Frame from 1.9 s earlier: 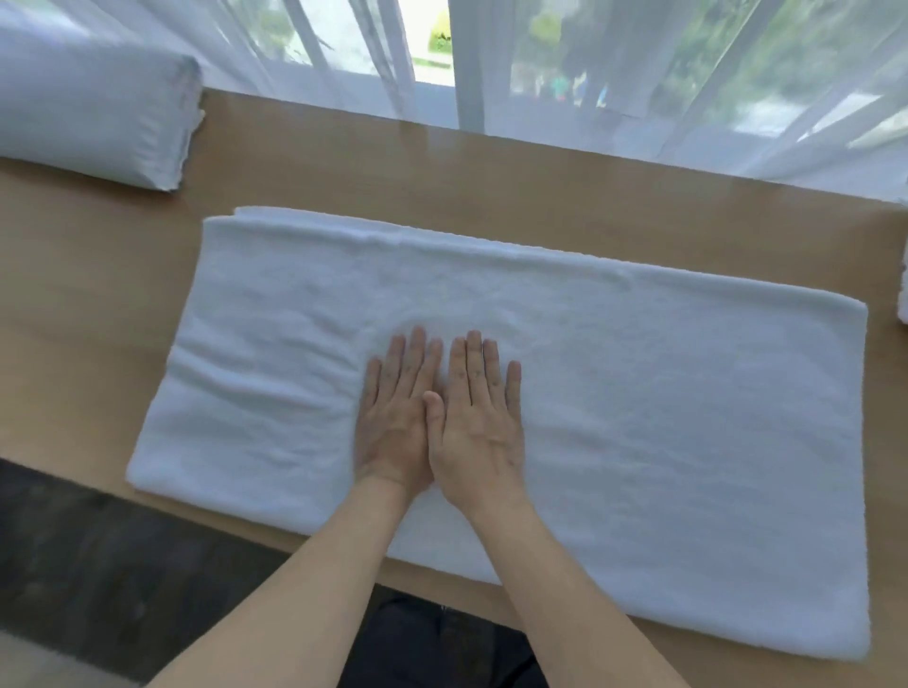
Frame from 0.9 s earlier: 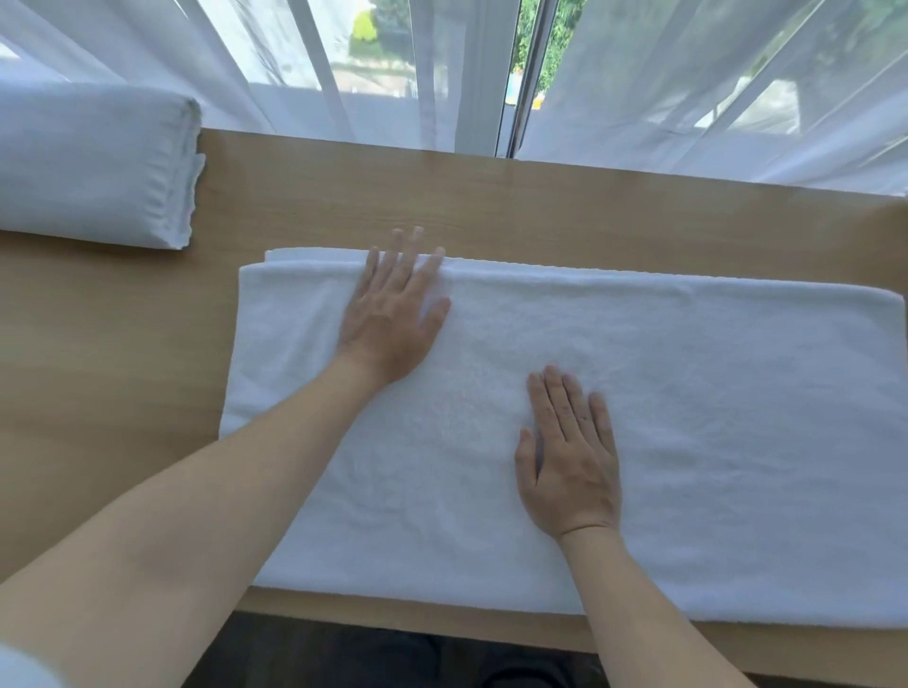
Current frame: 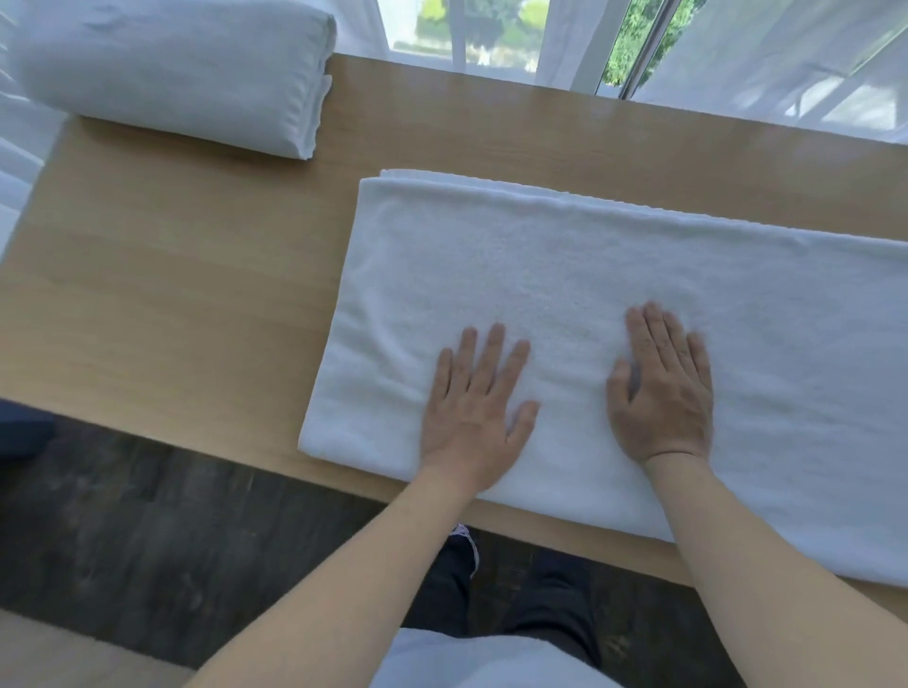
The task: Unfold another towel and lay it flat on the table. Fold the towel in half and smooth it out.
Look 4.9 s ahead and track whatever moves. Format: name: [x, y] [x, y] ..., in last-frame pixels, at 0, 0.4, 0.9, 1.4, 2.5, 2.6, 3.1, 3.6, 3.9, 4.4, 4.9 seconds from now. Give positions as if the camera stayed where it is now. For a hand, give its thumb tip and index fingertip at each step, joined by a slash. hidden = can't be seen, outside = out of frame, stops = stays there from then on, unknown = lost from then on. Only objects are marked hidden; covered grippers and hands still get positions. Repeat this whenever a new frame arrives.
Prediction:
left hand: [528, 400]/[515, 339] [403, 310]/[385, 260] [420, 209]/[403, 164] [562, 313]/[559, 258] [487, 325]/[479, 267] [483, 314]/[472, 257] [400, 384]/[376, 327] [563, 420]/[540, 353] [729, 410]/[721, 341] outside outside
right hand: [627, 360]/[644, 309] [630, 362]/[643, 311] [632, 360]/[648, 310] [635, 358]/[650, 311] [637, 357]/[652, 309] [640, 355]/[652, 307] [644, 360]/[656, 311] [681, 442]/[705, 392] [842, 449]/[872, 401] outside outside

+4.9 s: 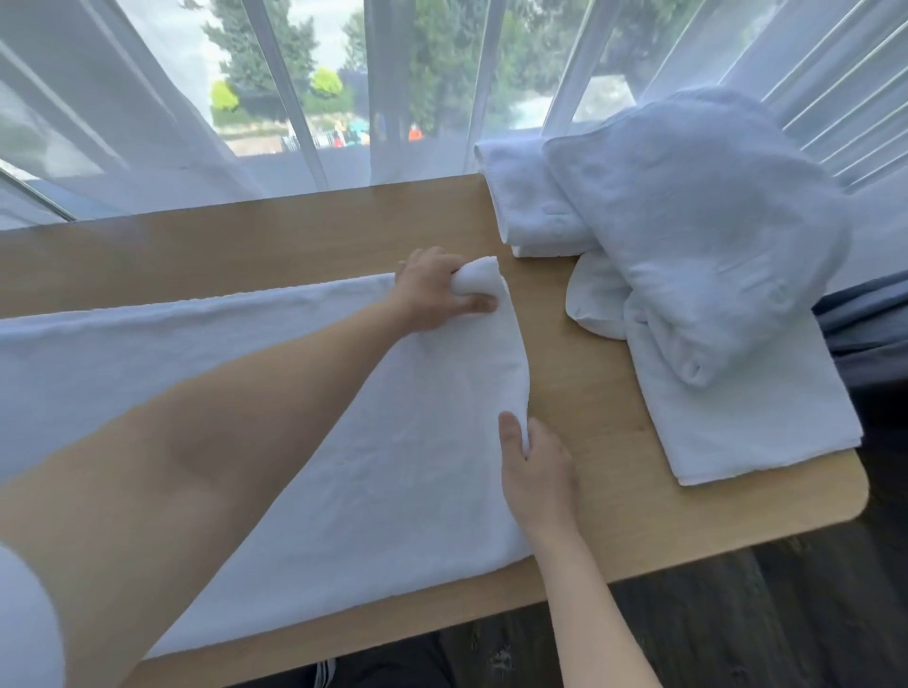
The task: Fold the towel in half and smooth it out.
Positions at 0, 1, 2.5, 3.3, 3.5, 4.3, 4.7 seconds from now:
white towel: [213, 461] [29, 497] outside [6, 480] [29, 465] [34, 427] [34, 427]
left hand: [493, 301]/[467, 290] outside outside outside outside outside outside
right hand: [506, 414]/[507, 457] outside outside [75, 520]/[99, 456] [39, 583]/[88, 509] outside/[5, 439] [104, 338]/[121, 288]

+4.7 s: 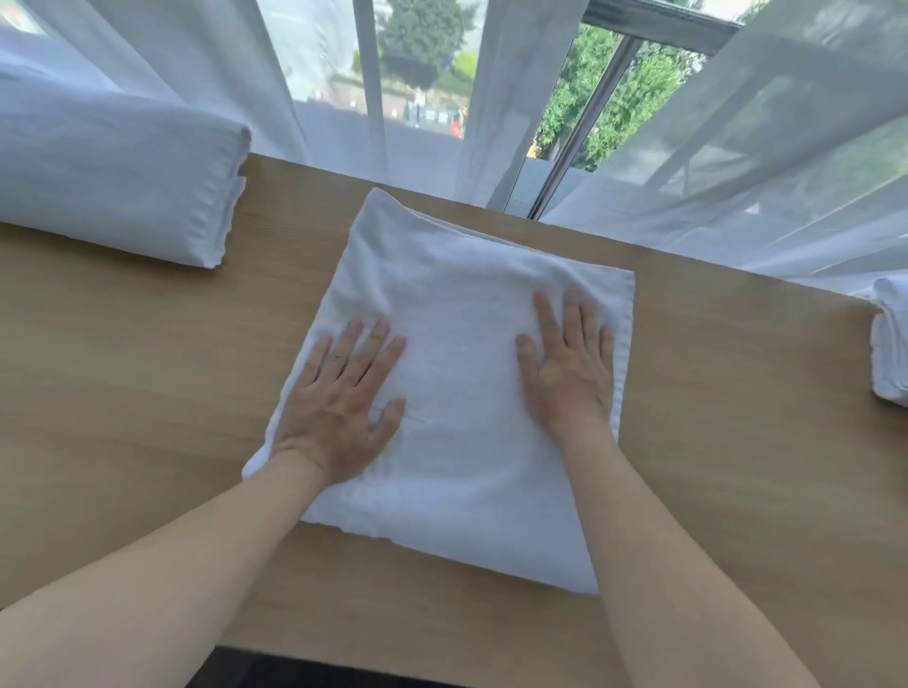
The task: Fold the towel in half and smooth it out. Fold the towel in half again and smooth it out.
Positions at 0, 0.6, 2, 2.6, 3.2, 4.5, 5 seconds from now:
white towel: [457, 390] [457, 390] [457, 390] [457, 390] [462, 388] [512, 303] [494, 316]
left hand: [394, 398]/[393, 338] [390, 394]/[393, 336] [384, 449]/[389, 386] [334, 517]/[353, 448] [261, 495]/[309, 451] [366, 176]/[383, 223] [380, 231]/[380, 255]
right hand: [528, 338]/[545, 296] [577, 288]/[603, 260] [461, 418]/[498, 376] [441, 459]/[467, 420] [445, 527]/[449, 473] [646, 316]/[670, 282] [633, 284]/[635, 281]

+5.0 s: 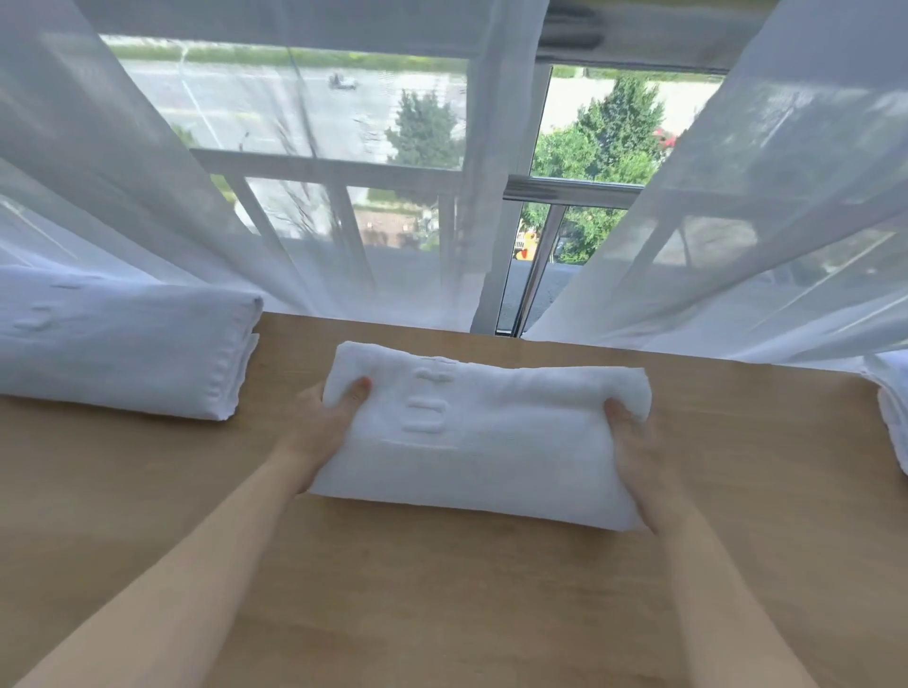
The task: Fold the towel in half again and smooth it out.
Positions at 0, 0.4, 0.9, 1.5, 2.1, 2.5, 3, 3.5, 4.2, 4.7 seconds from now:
white towel: [482, 440] [489, 446] [485, 442] [483, 449] [448, 473] [132, 410] [56, 306] [82, 320] [46, 328] [14, 323]
left hand: [368, 377]/[370, 396] [374, 390]/[357, 357] [405, 410]/[394, 359] [371, 402]/[334, 367] [321, 393]/[342, 426] outside outside outside outside outside/[16, 243]
right hand: [608, 397]/[613, 391] [605, 402]/[646, 387] [506, 419]/[517, 374] [573, 420]/[597, 382] [574, 434]/[566, 449] [305, 369]/[318, 392] [173, 256]/[216, 293] [193, 265]/[242, 299] [168, 292]/[225, 287] [94, 298]/[149, 259]

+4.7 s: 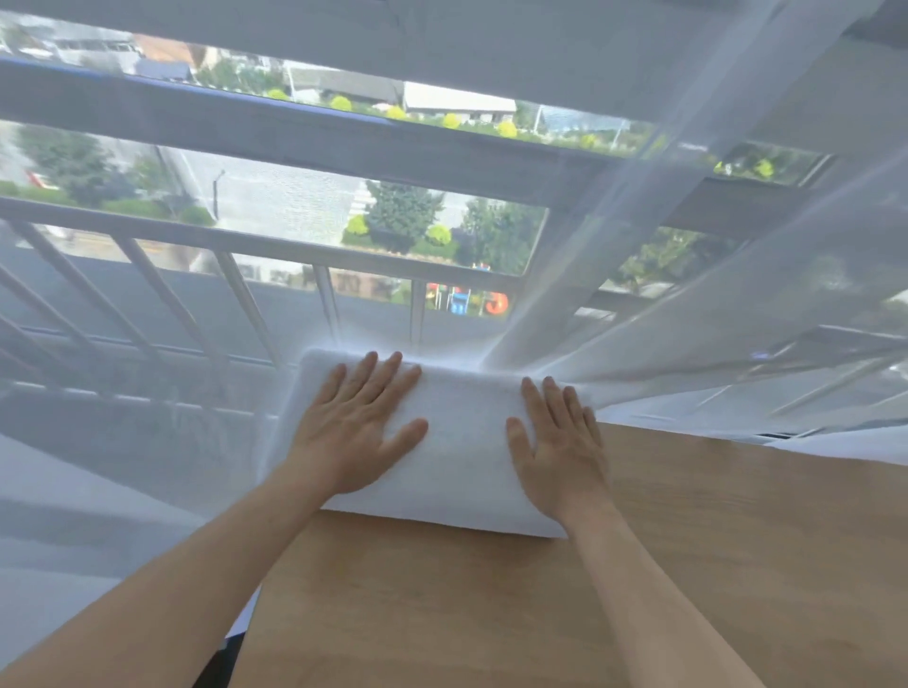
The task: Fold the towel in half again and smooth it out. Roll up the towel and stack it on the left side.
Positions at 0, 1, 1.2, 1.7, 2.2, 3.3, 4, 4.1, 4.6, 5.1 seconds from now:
left hand: [418, 419]/[413, 359] [463, 430]/[455, 386] [474, 443]/[466, 393] [603, 502]/[551, 460] outside outside outside outside outside outside
right hand: [515, 420]/[529, 378] [609, 464]/[617, 447] [535, 468]/[536, 422] [643, 521]/[656, 456] outside outside outside outside outside outside

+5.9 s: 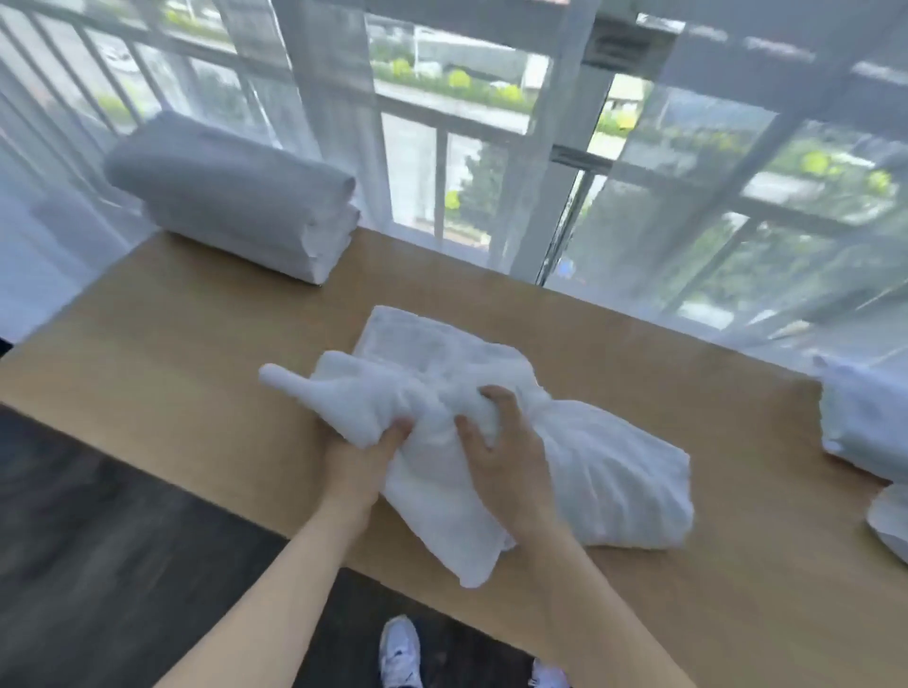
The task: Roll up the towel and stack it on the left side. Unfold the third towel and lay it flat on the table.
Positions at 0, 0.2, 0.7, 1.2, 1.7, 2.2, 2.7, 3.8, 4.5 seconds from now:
white towel: [490, 440] [462, 438] [494, 437] [479, 427] [461, 415] [454, 422] [453, 417] [448, 410] [439, 408]
right hand: [462, 413]/[480, 387] [395, 449]/[419, 417] [458, 466]/[469, 435] [394, 426]/[409, 419] [345, 399]/[366, 378] [362, 406]/[383, 377] [371, 422]/[393, 384] [375, 415]/[402, 378] [540, 483]/[541, 484]

